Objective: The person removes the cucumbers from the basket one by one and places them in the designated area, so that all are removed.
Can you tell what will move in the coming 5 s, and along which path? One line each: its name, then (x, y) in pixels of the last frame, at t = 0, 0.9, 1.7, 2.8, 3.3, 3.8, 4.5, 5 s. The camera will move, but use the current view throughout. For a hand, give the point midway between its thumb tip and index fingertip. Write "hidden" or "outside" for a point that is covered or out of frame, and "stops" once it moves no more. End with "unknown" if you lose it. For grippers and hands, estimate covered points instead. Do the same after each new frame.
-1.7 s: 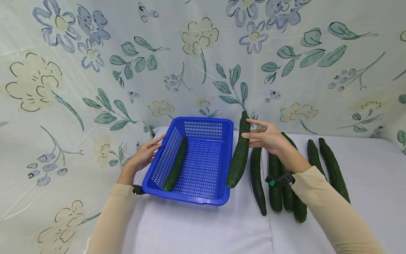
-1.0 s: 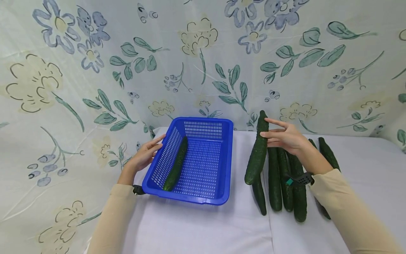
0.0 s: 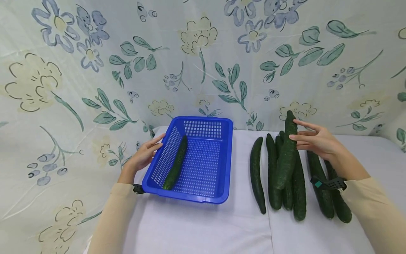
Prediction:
large dark green cucumber: (288, 151) (325, 158) (349, 172) (361, 184) (358, 184) (357, 185) (353, 185) (347, 183)
right hand: (297, 127) (332, 135) (353, 145) (359, 157) (356, 157) (354, 158) (354, 158) (355, 148)

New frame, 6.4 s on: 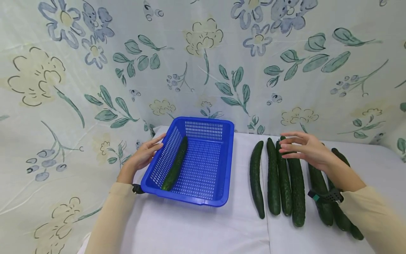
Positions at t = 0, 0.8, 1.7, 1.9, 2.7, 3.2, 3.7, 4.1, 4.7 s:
right hand: (286, 141) (241, 133) (200, 134) (196, 136) (187, 143) (183, 145) (182, 148) (180, 152) (181, 152)

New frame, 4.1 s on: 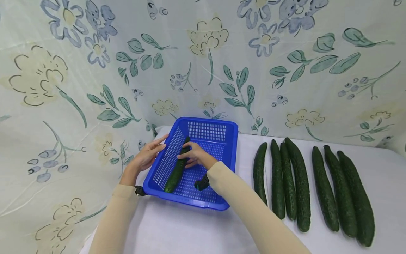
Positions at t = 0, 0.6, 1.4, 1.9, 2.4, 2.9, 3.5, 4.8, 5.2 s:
green cucumber with a pale tip: (179, 167) (179, 166) (182, 161) (187, 157) (198, 154) (216, 155) (239, 163) (285, 173) (296, 177)
right hand: (182, 153) (183, 153) (187, 147) (190, 141) (200, 135) (217, 134) (239, 140) (285, 150) (297, 154)

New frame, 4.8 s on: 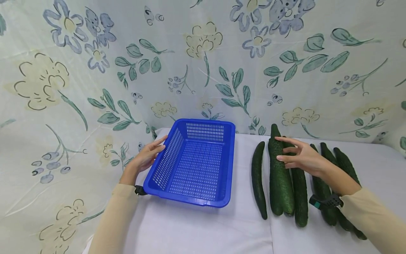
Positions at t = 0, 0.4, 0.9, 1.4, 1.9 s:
green cucumber with a pale tip: (280, 170) (291, 173) (310, 176) (332, 178) (353, 182)
right hand: (281, 147) (292, 151) (310, 153) (331, 153) (353, 156)

